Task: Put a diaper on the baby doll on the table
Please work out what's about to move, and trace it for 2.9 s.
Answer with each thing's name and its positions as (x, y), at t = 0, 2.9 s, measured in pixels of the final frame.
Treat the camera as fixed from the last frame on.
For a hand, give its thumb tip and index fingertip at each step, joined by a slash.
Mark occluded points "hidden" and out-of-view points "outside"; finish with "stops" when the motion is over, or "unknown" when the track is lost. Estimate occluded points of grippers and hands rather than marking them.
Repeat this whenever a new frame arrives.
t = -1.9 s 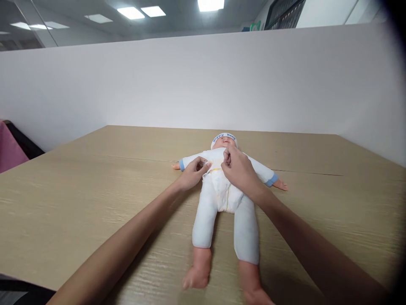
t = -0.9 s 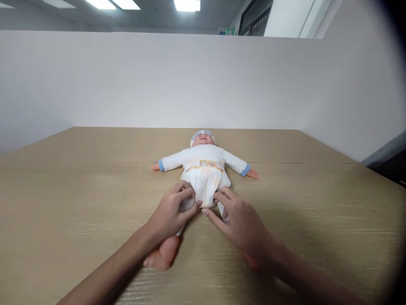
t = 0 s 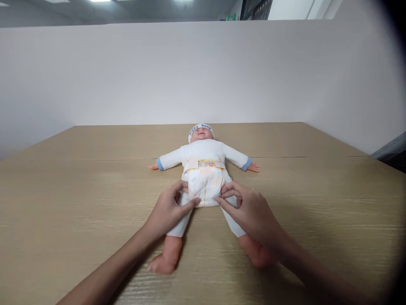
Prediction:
baby doll in white outfit: (204, 166) outside
left hand: (199, 198)/(194, 192) outside
right hand: (218, 197)/(222, 196) outside

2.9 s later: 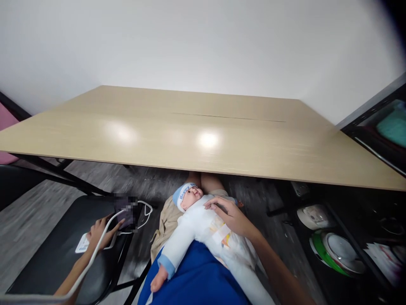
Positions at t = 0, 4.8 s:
left hand: (121, 219)/(112, 216) (114, 209)/(109, 221)
right hand: (212, 204)/(206, 207) (237, 209)/(231, 206)

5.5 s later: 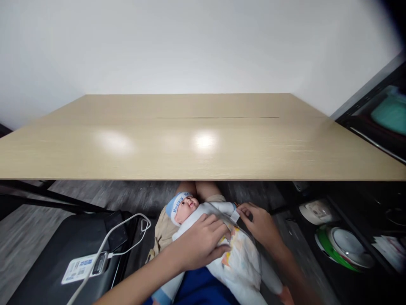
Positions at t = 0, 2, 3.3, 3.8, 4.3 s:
baby doll in white outfit: (206, 237) (198, 244) (200, 236) (199, 241) (199, 243)
white patterned diaper: (239, 256) (215, 191) hidden hidden (211, 192)
left hand: (233, 249)/(231, 239) (256, 272)/(246, 269) (262, 257)/(247, 258) (261, 266)/(248, 263) (260, 274)/(247, 267)
right hand: (238, 210)/(236, 215) (224, 209)/(222, 198) unknown

